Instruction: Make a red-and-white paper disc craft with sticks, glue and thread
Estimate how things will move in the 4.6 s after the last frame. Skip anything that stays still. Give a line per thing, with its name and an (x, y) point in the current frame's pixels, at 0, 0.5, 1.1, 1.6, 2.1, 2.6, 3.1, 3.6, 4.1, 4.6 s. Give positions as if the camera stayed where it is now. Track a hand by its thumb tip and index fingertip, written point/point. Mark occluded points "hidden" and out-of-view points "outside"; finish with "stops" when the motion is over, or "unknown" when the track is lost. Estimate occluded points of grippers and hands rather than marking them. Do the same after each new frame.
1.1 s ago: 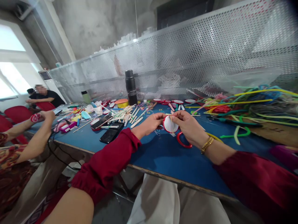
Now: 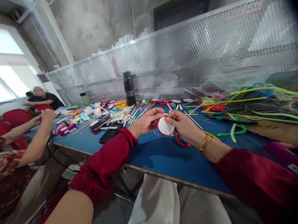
red-and-white paper disc: (166, 126) (166, 126) (165, 127) (165, 126) (173, 117) (174, 117) (174, 117) (174, 118) (166, 122) (166, 123)
left hand: (164, 115)/(162, 113) (162, 114)/(161, 111) (164, 115)/(161, 112) (166, 115)/(162, 114) (171, 121)/(168, 116) (171, 123)/(169, 112) (172, 125)/(170, 114) (173, 125)/(170, 114) (166, 114)/(165, 114) (165, 116)/(163, 117)
right hand: (164, 118)/(168, 118) (164, 118)/(168, 119) (163, 119)/(168, 120) (164, 118)/(169, 119) (176, 111)/(179, 114) (178, 110)/(181, 114) (177, 111)/(181, 115) (177, 112)/(182, 115) (169, 116)/(173, 117) (168, 117)/(172, 118)

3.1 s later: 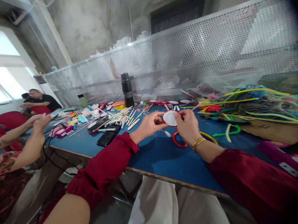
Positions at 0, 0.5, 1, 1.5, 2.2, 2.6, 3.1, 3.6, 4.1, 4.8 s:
red-and-white paper disc: (171, 118) (171, 119) (164, 123) (163, 124) (166, 121) (167, 120) (163, 124) (167, 120) (167, 121) (170, 120)
left hand: (169, 126)/(167, 115) (170, 126)/(167, 115) (163, 116)/(162, 116) (162, 117)/(160, 118) (166, 122)/(161, 121) (171, 128)/(167, 126) (165, 117)/(163, 118) (154, 120)/(155, 120) (154, 124)/(156, 124) (152, 121)/(155, 121)
right hand: (174, 113)/(178, 116) (174, 113)/(178, 116) (167, 117)/(170, 118) (166, 118)/(169, 119) (169, 115)/(174, 117) (171, 114)/(176, 116) (164, 117)/(169, 119) (170, 116)/(171, 115) (169, 118)/(170, 116) (173, 117)/(174, 115)

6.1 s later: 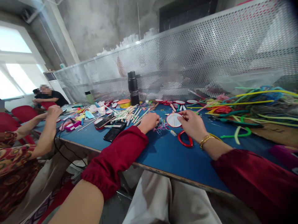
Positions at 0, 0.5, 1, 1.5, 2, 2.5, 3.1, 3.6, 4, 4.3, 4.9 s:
red-and-white paper disc: (174, 120) (168, 125) (168, 126) (168, 127) (174, 126) (170, 129) (179, 117) (173, 124) (173, 127) (174, 125) (182, 117)
left hand: (157, 121)/(158, 123) (163, 118)/(162, 118) (168, 120)/(165, 119) (170, 115)/(165, 117) (170, 117)/(168, 117) (166, 111)/(163, 113) (162, 110)/(156, 113) (167, 114)/(164, 116) (169, 118)/(167, 120) (169, 118)/(167, 119) (175, 124)/(179, 120)
right hand: (178, 117)/(178, 116) (167, 121)/(168, 117) (166, 122)/(168, 120) (167, 121)/(170, 121) (171, 118)/(174, 117) (166, 123)/(171, 122) (177, 113)/(186, 115) (171, 118)/(169, 114) (171, 121)/(168, 119) (174, 119)/(171, 117) (188, 113)/(184, 110)

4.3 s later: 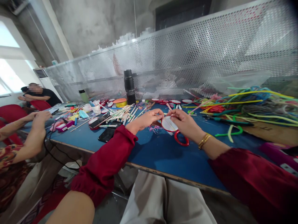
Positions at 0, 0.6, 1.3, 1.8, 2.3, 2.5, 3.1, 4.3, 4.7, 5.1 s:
red-and-white paper disc: (170, 124) (178, 116) (181, 113) (179, 113) (174, 117) (173, 117) (173, 116) (176, 114) (181, 113) (181, 113)
left hand: (165, 117)/(163, 118) (171, 123)/(176, 119) (174, 132)/(184, 128) (166, 133)/(173, 135) (159, 102)/(169, 106) (157, 101)/(168, 99) (156, 104)/(167, 100) (163, 109)/(173, 110) (176, 122)/(179, 115) (177, 123)/(179, 112)
right hand: (170, 118)/(167, 116) (184, 112)/(180, 109) (190, 110)/(189, 105) (186, 109)/(187, 106) (177, 110)/(181, 107) (175, 111)/(179, 108) (177, 110)/(181, 108) (180, 109)/(185, 107) (188, 109)/(192, 108) (188, 108)/(192, 108)

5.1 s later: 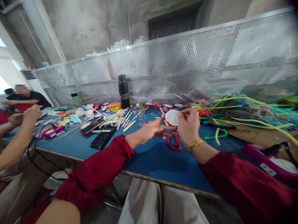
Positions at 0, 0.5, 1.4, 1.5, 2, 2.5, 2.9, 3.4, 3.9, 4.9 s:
red-and-white paper disc: (173, 118) (172, 118) (159, 124) (159, 123) (162, 121) (161, 121) (162, 122) (161, 122) (162, 122) (158, 125)
left hand: (169, 128)/(171, 116) (169, 129)/(172, 119) (159, 119)/(159, 116) (159, 118)/(159, 115) (164, 131)/(164, 114) (161, 129)/(163, 114) (162, 130)/(164, 116) (163, 131)/(163, 113) (161, 129)/(162, 113) (157, 118)/(158, 118)
right hand: (179, 113)/(183, 113) (177, 113)/(181, 113) (162, 119)/(164, 119) (161, 120)/(163, 121) (163, 118)/(166, 120) (163, 119)/(165, 120) (163, 119)/(165, 121) (163, 119)/(166, 120) (163, 119)/(166, 120) (162, 121)/(161, 121)

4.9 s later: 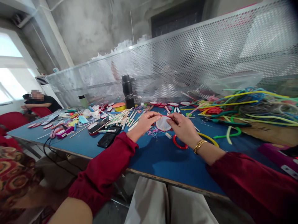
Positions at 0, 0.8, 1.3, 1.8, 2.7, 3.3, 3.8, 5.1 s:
red-and-white paper disc: (163, 124) (163, 123) (163, 124) (163, 123) (167, 120) (166, 119) (164, 117) (161, 119)
left hand: (161, 117)/(163, 117) (161, 117)/(159, 117) (161, 118)/(160, 118) (160, 116)/(159, 116) (167, 123)/(165, 120) (169, 127)/(165, 111) (168, 126)/(163, 109) (163, 126)/(163, 113)
right hand: (167, 120)/(167, 120) (167, 120)/(167, 120) (167, 121)/(167, 122) (166, 120)/(168, 121) (168, 117)/(170, 119) (169, 116)/(167, 114) (168, 118)/(166, 110) (163, 126)/(162, 111)

